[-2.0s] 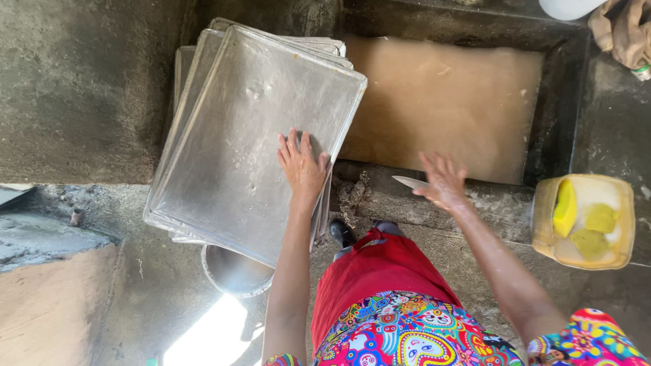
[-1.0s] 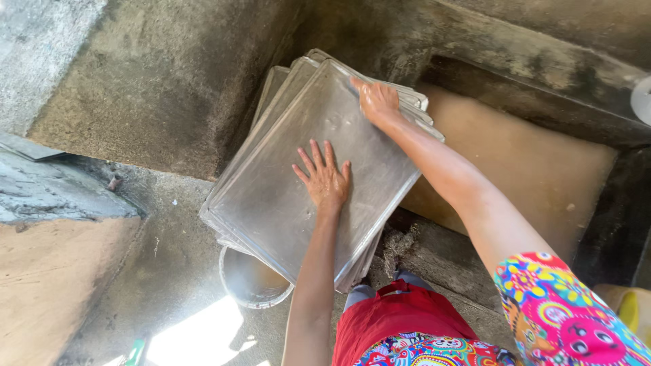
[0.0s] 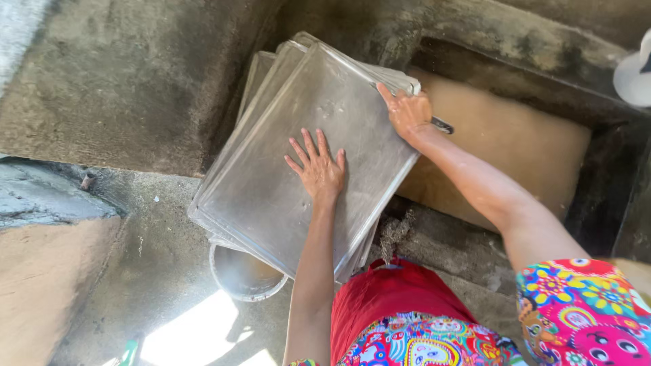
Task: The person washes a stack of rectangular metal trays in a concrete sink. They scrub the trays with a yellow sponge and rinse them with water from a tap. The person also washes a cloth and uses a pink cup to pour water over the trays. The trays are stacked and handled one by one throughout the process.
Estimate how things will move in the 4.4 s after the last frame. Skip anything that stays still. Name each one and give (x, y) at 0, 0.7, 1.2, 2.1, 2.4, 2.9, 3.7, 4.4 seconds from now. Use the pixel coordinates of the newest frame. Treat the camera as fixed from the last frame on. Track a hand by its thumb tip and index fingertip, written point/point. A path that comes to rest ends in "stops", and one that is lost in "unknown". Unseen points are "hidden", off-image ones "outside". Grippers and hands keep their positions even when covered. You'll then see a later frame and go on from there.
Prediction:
kitchen knife: (417, 112) (378, 108) (431, 95) (475, 141) (467, 217) (465, 228) stops
left hand: (342, 155)/(318, 133) (344, 150)/(318, 129) (345, 152)/(319, 130) (340, 152)/(315, 129) (340, 152)/(314, 129) (339, 155)/(314, 133) (338, 145)/(307, 127) (434, 170)/(426, 156)
right hand: (397, 107)/(380, 86) (365, 98)/(351, 80) (407, 82)/(392, 62) (448, 127)/(431, 108) (451, 206)/(443, 197) (378, 242)/(380, 226) (429, 128)/(420, 118) (495, 193)/(499, 185)

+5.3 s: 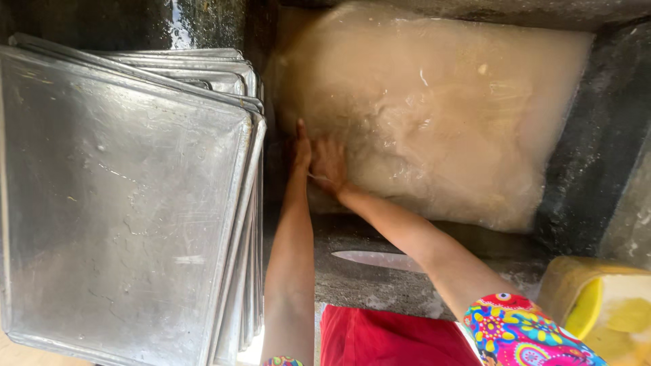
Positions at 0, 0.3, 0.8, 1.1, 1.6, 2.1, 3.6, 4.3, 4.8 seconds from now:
rectangular metal tray: hidden (369, 113) (371, 125) (370, 112) (384, 98) (370, 97) (356, 103) (176, 202) (165, 243)
beige wet cloth: (441, 187) (435, 197) hidden hidden hidden hidden hidden (399, 30) (364, 1)
left hand: (305, 125)/(301, 136) (312, 123)/(305, 134) (301, 119)/(305, 121) (289, 119)/(303, 135) (292, 119)/(295, 120) (283, 110)/(302, 115) (298, 135)/(283, 154) (154, 313)/(131, 303) (176, 345)/(174, 337)
right hand: (298, 167)/(294, 150) (408, 151)/(408, 132) (344, 63)/(352, 42) (328, 161)/(319, 146) (426, 64)/(443, 46) (310, 143)/(302, 125) (417, 100)/(428, 89) (427, 11)/outside (367, 154)/(357, 112)

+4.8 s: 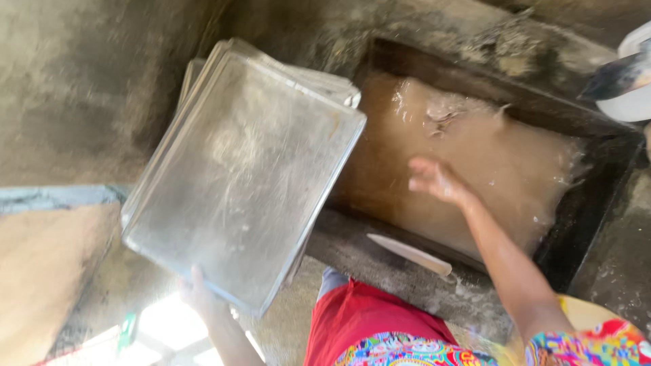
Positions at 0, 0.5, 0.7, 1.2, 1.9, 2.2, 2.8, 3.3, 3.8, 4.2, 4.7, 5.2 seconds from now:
kitchen knife: (411, 254) (399, 237) (304, 239) (185, 235) (187, 253) (176, 260) (155, 272) (172, 238) (185, 252) (182, 267) hidden hidden
rectangular metal tray: (244, 183) (249, 170) (254, 173) (257, 150) (254, 154) (235, 156) (238, 152) (250, 152) (254, 154) (256, 153) (253, 151) (248, 159)
left hand: (196, 270)/(193, 265) (189, 279)/(193, 272) (195, 272)/(181, 262) (174, 223)/(143, 220) (170, 235)/(150, 229) (162, 259)/(164, 243) (164, 253)/(163, 236) (171, 221)/(141, 222) (171, 222)/(143, 225) (170, 222)/(142, 224) (169, 223)/(141, 224) (171, 240)/(145, 233)
right hand: (413, 186)/(414, 159) (400, 241)/(406, 217) (329, 233)/(332, 194) (212, 217)/(190, 220) (216, 224)/(193, 208) (169, 265)/(151, 246) (185, 242)/(170, 227) (201, 235)/(186, 241) (211, 238)/(188, 246) (209, 247)/(183, 254) (202, 269)/(190, 250) (202, 267)/(189, 251)

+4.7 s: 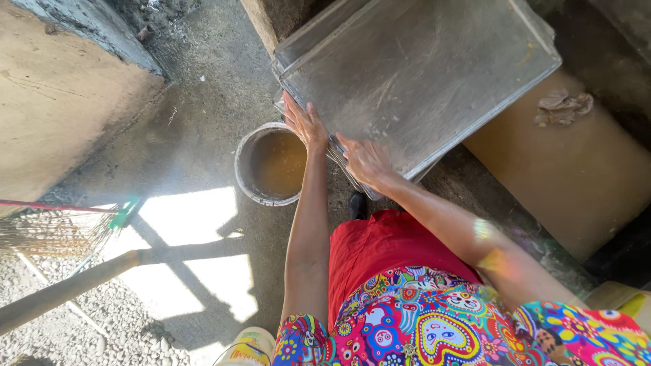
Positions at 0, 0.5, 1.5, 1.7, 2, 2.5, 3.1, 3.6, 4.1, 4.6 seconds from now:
kitchen knife: hidden hidden (389, 133) (373, 153) (411, 181) (464, 231) (442, 238) (402, 144) (394, 146) (395, 151)
rectangular metal tray: (419, 73) (421, 77) (409, 66) (404, 64) (424, 75) (455, 81) (452, 85) (457, 83) (462, 82) (456, 87)
left hand: (311, 104)/(284, 91) (318, 118)/(293, 101) (352, 143)/(314, 134) (354, 143)/(314, 135) (317, 92)/(305, 63) (353, 94)/(352, 67) (353, 96)/(353, 63) (342, 113)/(341, 86) (341, 112)/(337, 91) (342, 111)/(335, 94)
right hand: (350, 157)/(342, 135) (356, 154)/(345, 135) (348, 140)/(334, 130) (346, 138)/(339, 119) (394, 163)/(389, 152) (452, 197)/(452, 181) (420, 185)/(422, 175) (370, 124)/(357, 103) (361, 128)/(354, 107) (365, 126)/(357, 105)

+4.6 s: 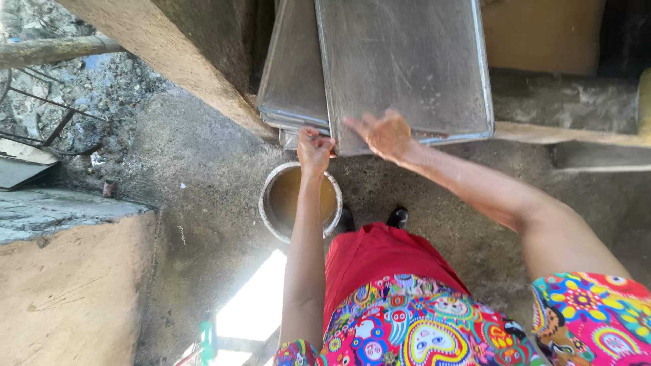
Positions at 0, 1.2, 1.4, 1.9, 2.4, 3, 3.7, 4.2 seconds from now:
kitchen knife: (402, 132) (460, 131) (444, 81) (391, 13) outside outside outside outside
rectangular metal tray: (405, 51) (399, 37) (390, 42) (390, 63) (385, 52) (381, 55) (375, 50) (376, 46)
left hand: (332, 137)/(316, 130) (322, 134)/(315, 113) (316, 108)/(311, 94) (328, 71)/(304, 56) (327, 61)/(301, 46) (326, 60)/(300, 43) (391, 28)/(366, 6) (399, 22)/(372, 3)
right hand: (362, 133)/(344, 124) (434, 115)/(416, 103) (416, 74)/(394, 59) (352, 25)/(333, 14) outside outside outside outside

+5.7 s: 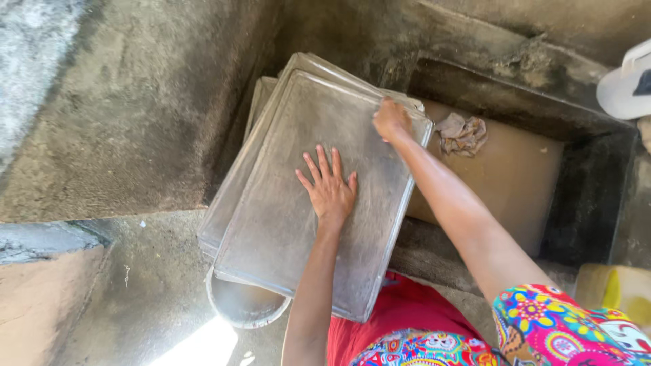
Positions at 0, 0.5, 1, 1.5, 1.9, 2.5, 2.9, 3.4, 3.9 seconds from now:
kitchen knife: hidden (421, 130) (439, 92) (458, 129) (438, 150) (438, 165) (507, 81) (491, 57) (491, 57)
rectangular metal tray: (323, 193) (328, 208) (340, 203) (339, 203) (335, 204) (344, 196) (384, 144) (384, 144) (392, 189)
stack of metal trays: (303, 171) (303, 171) (303, 171) (303, 171) (303, 171) (303, 171) (303, 171) (303, 171) (336, 178)
left hand: (353, 173)/(332, 148) (360, 190)/(343, 165) (370, 170)/(343, 149) (370, 169)/(343, 148) (370, 168)/(344, 147) (367, 162)/(341, 139) (447, 159)/(441, 135) (360, 146)/(339, 130) (304, 142)/(274, 153)
right hand: (378, 113)/(383, 111) (413, 115)/(402, 107) (411, 109)/(389, 111) (425, 132)/(399, 121) (414, 141)/(389, 129) (417, 157)/(403, 141) (486, 75)/(479, 66) (445, 98)/(449, 83) (416, 189)/(418, 186)

